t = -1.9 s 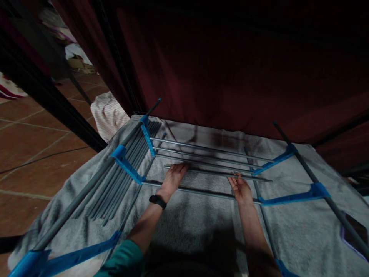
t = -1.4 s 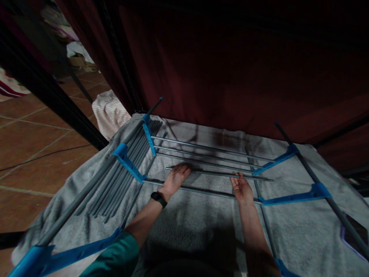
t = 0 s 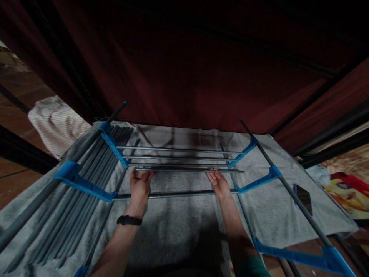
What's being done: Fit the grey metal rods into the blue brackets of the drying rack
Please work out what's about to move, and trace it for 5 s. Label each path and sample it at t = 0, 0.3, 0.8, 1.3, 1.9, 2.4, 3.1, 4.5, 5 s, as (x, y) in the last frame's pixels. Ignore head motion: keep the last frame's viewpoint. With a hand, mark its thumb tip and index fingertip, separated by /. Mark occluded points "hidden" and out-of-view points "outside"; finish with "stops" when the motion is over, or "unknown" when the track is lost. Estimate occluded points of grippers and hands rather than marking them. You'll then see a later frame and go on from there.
grey metal rod: (191, 170) (189, 171) (182, 170) (178, 170) (174, 170) (174, 170) (175, 166) (132, 147) (133, 133)
left hand: (149, 171)/(139, 167) (152, 169)/(149, 173) (152, 169)/(148, 173) (156, 171)/(152, 170) (161, 171)/(158, 171) (161, 169)/(158, 169) (170, 167)/(167, 164) (167, 162)/(162, 155) (177, 168)/(173, 161)
right hand: (215, 171)/(218, 173) (215, 172)/(216, 172) (216, 171)/(217, 171) (218, 171)/(219, 171) (219, 170)/(219, 171) (219, 172)/(218, 171) (219, 173)/(219, 172) (199, 178)/(200, 175) (190, 184)/(190, 182)

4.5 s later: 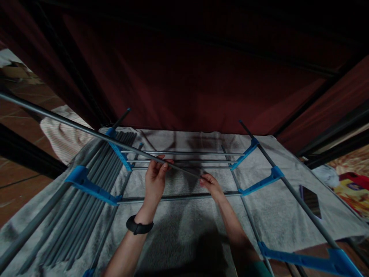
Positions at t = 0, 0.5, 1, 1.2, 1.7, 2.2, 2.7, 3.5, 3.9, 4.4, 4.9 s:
grey metal rod: (135, 151) (137, 138) (137, 134) (139, 128) (188, 103) (208, 131) (202, 154) (186, 171) (182, 175) (184, 175) (188, 176)
left hand: (169, 165)/(164, 158) (179, 171)/(175, 164) (186, 178)/(184, 173) (185, 177)/(183, 172) (176, 176)/(178, 169) (170, 176)/(172, 171) (166, 178)/(170, 173) (150, 181)/(154, 177) (149, 181)/(151, 178) (150, 181)/(151, 178) (155, 184)/(162, 179)
right hand: (201, 180)/(202, 178) (193, 186)/(193, 185) (190, 187)/(189, 187) (189, 188)/(188, 187) (191, 184)/(189, 183) (195, 179)/(193, 180) (210, 169)/(211, 165) (222, 165)/(223, 163) (225, 170)/(226, 175) (226, 172)/(227, 176) (225, 174)/(227, 176)

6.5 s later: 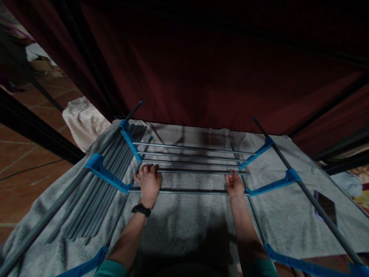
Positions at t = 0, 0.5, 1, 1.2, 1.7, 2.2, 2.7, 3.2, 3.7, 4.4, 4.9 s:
left hand: (157, 173)/(157, 168) (151, 169)/(149, 165) (150, 167)/(141, 164) (151, 166)/(145, 163) (152, 165)/(148, 165) (163, 165)/(159, 170) (171, 174)/(174, 171) (173, 176)/(180, 171) (181, 178)/(181, 173) (179, 177)/(179, 175) (178, 175)/(179, 172)

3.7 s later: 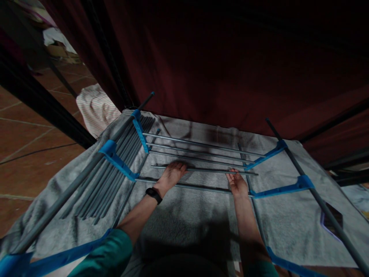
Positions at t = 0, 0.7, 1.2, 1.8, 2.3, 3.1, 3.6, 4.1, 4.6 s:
grey metal rod: (205, 169) (203, 169) (199, 167) (192, 165) (191, 165) (193, 163) (191, 163) (192, 162) (189, 160)
left hand: (186, 173)/(186, 168) (184, 171)/(185, 169) (184, 169)/(185, 167) (174, 166)/(178, 162) (171, 165)/(171, 161) (156, 160)/(144, 152) (161, 156)/(158, 157) (176, 158)/(173, 159) (184, 160)/(180, 157)

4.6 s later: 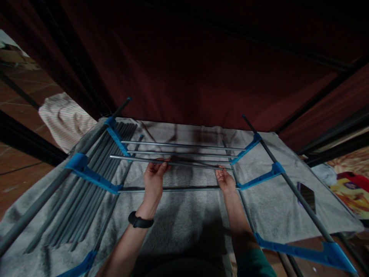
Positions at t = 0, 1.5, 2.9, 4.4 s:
grey metal rod: (175, 163) (167, 160) (137, 138) (139, 123)
left hand: (167, 164)/(163, 161) (170, 162)/(165, 158) (177, 160)/(174, 155) (186, 168)/(185, 164)
right hand: (223, 170)/(224, 168) (224, 169)/(226, 168) (201, 177)/(199, 175) (195, 182)/(190, 179)

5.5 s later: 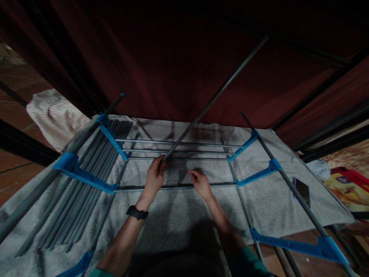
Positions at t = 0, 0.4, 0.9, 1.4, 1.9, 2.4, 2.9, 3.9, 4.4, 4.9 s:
grey metal rod: (204, 112) (190, 148) (182, 159) (181, 165) (181, 168) (181, 168) (181, 169) (183, 169) (183, 169) (183, 166)
left hand: (165, 164)/(167, 158) (154, 169)/(157, 164) (150, 172)/(154, 168) (150, 174)/(155, 169) (153, 174)/(158, 170) (154, 172)/(157, 169) (154, 173)/(158, 169) (158, 173)/(164, 170) (156, 173)/(161, 170) (145, 168)/(139, 162)
right hand: (192, 176)/(187, 173) (194, 173)/(190, 171) (201, 169)/(200, 165) (214, 167)/(215, 164) (220, 166)/(223, 168) (219, 165)/(222, 168) (220, 165)/(223, 168) stops

